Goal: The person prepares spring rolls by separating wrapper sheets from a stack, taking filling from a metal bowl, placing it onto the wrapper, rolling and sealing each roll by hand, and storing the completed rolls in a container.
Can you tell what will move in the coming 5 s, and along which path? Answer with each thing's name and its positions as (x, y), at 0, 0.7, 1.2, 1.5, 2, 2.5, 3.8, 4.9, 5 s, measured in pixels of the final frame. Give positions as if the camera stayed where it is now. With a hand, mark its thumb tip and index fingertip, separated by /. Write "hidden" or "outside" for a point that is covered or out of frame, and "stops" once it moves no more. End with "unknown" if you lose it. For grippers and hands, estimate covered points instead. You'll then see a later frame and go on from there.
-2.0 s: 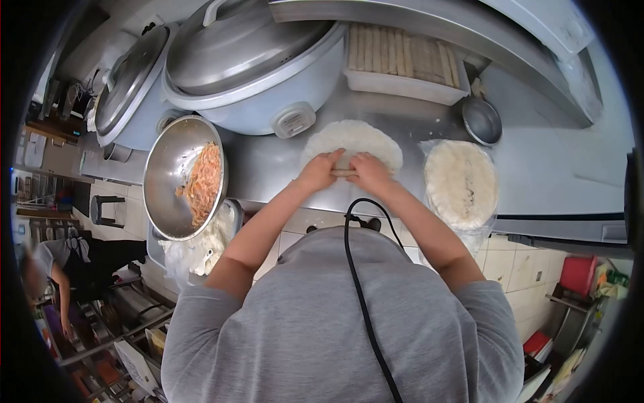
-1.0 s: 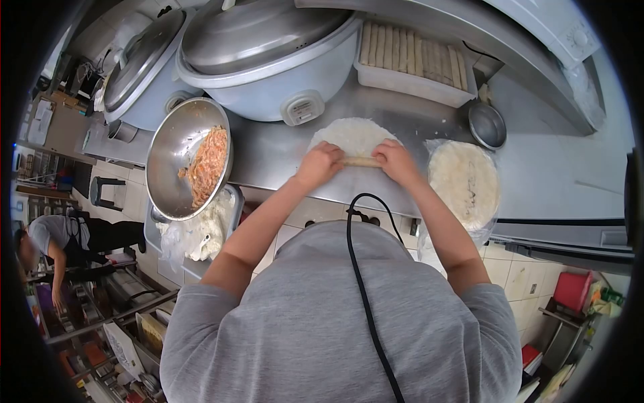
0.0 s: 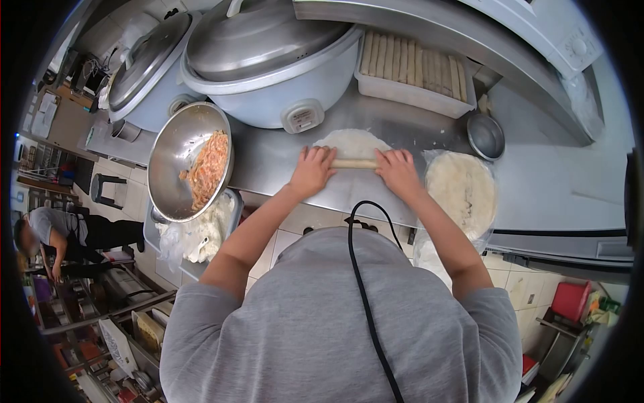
spring roll: (354, 161) (354, 145) (359, 166) (356, 167) (345, 165) (355, 167) (359, 172) (365, 127) (363, 130)
left hand: (333, 171)/(335, 150) (356, 153)/(358, 137) (357, 174)/(360, 161) (347, 175)/(350, 160) (332, 170)/(331, 159) (330, 171)/(331, 159) (350, 175)/(356, 167) (388, 129)/(391, 123) (382, 133)/(385, 131)
right hand: (380, 171)/(378, 156) (371, 154)/(369, 143) (472, 135)/(486, 134) (464, 130)/(460, 135) (366, 184)/(353, 155) (392, 190)/(381, 166) (375, 181)/(372, 169) (372, 126)/(376, 120) (358, 137)/(368, 126)

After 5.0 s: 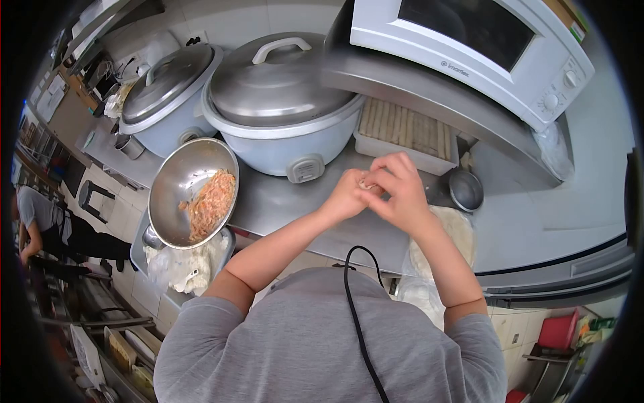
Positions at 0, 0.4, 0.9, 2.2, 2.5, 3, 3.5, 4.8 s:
spring roll: (364, 185) (352, 196) (351, 191) (330, 191) (335, 183) (332, 179) (341, 183) (374, 189)
left hand: (379, 189)/(381, 187) (371, 200)/(367, 203) (374, 195)/(368, 198) (348, 184)/(350, 179) (353, 182)/(356, 187) (353, 183)/(350, 187) (358, 188)/(353, 193) (319, 213)/(316, 203)
right hand: (362, 191)/(370, 182) (350, 222)/(363, 192) (343, 227)/(360, 194) (330, 182)/(330, 177) (339, 178)/(345, 173) (327, 216)/(338, 182) (337, 215)/(352, 181) (377, 197)/(378, 190)

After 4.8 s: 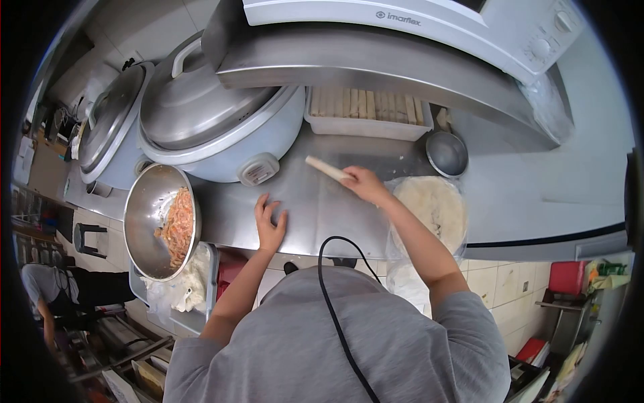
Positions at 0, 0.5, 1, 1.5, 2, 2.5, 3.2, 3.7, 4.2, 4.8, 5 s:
single round wrapper sheet: hidden hidden hidden hidden hidden hidden hidden hidden (440, 222) (514, 218) (432, 246)
thin stack of round wrappers: hidden hidden hidden hidden hidden (443, 224) (446, 211) (432, 223) (430, 228) stops
clear plastic bag of wrappers: (429, 223) (429, 223) (429, 223) (424, 229) (430, 234) (439, 234) (416, 235) (430, 259) stops
left hand: (283, 213)/(278, 204) (281, 211)/(279, 206) (283, 214)/(281, 209) (386, 247)/(390, 237) (431, 247)/(441, 227) (442, 211)/(452, 195) (426, 288)/(440, 266) (393, 233)/(391, 230) (425, 222)/(426, 216) (442, 224)/(431, 180) (415, 228)/(421, 197)
right hand: (342, 182)/(343, 173) (392, 77)/(398, 72) (408, 115)/(413, 107) (423, 267)/(414, 270) (417, 249)/(422, 236) (452, 232)/(448, 219) (477, 242)/(462, 233) (410, 229)/(413, 224) (456, 215)/(456, 209) (503, 203)/(509, 196) (432, 228)/(440, 213)

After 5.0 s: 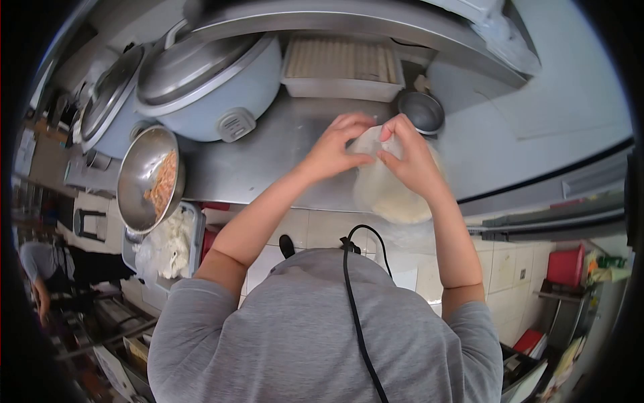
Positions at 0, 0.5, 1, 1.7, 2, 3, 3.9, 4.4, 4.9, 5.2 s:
single round wrapper sheet: (380, 166) (300, 130) (291, 159) (293, 150) stops
portion of orange filling: hidden hidden hidden hidden hidden hidden (171, 209) (167, 210) (260, 148) (282, 156)
left hand: (370, 159)/(372, 126) (257, 144)/(262, 134) (175, 208)/(170, 197) (132, 223)/(124, 217) (132, 224)/(123, 216) (132, 223)/(126, 215) (133, 223)/(128, 214) (133, 224)/(129, 215) (135, 196)/(130, 190) (259, 157)/(258, 144)
right hand: (383, 153)/(387, 135) (329, 130)/(321, 125) (249, 156)/(238, 151) (163, 203)/(162, 207) (165, 205)/(163, 209) (165, 218)/(164, 215) (172, 211)/(173, 207) (167, 214)/(169, 209) (247, 150)/(253, 151) (293, 145)/(292, 141)

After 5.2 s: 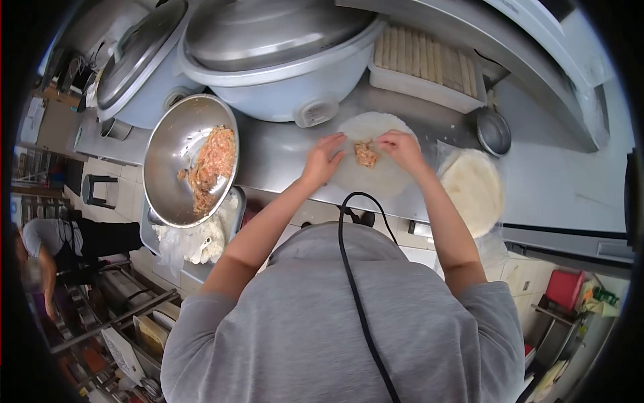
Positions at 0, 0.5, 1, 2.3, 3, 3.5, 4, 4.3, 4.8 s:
portion of orange filling: (365, 154) (369, 160) (364, 163) (356, 159) (346, 157) (365, 158) (378, 160) stops
left hand: (343, 153)/(344, 138) (363, 163)/(365, 143) (363, 170)/(370, 153) (347, 166)/(354, 153) (342, 161)/(341, 151) (368, 161)/(367, 155) (378, 161)/(378, 156) (386, 159)/(385, 153) (397, 162)/(398, 157)
right hand: (381, 145)/(378, 140) (373, 162)/(375, 148) (368, 171)/(367, 157) (366, 163)/(363, 158) (347, 165)/(348, 156) (374, 167)/(370, 158) (377, 170)/(380, 158) (390, 165)/(387, 156) (398, 167)/(397, 158)

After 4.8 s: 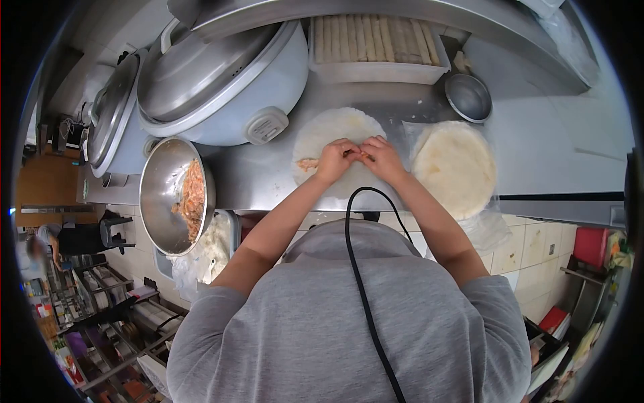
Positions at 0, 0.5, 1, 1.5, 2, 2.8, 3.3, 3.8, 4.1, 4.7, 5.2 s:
left hand: (358, 156)/(359, 151) (367, 153)/(367, 148) (330, 165)/(331, 143) (306, 169)/(303, 160) (338, 163)/(335, 157) (361, 159)/(363, 141) (306, 170)/(304, 153) (306, 158)/(301, 156) (329, 167)/(329, 155) (318, 149)/(314, 146) (326, 137)/(320, 134)
right hand: (363, 161)/(361, 152) (371, 158)/(371, 149) (375, 160)/(372, 150) (311, 176)/(307, 160) (339, 164)/(340, 155) (369, 158)/(368, 150) (363, 188)/(361, 183) (356, 149)/(357, 131) (356, 147)/(355, 132) (335, 166)/(331, 156) (320, 173)/(316, 162)

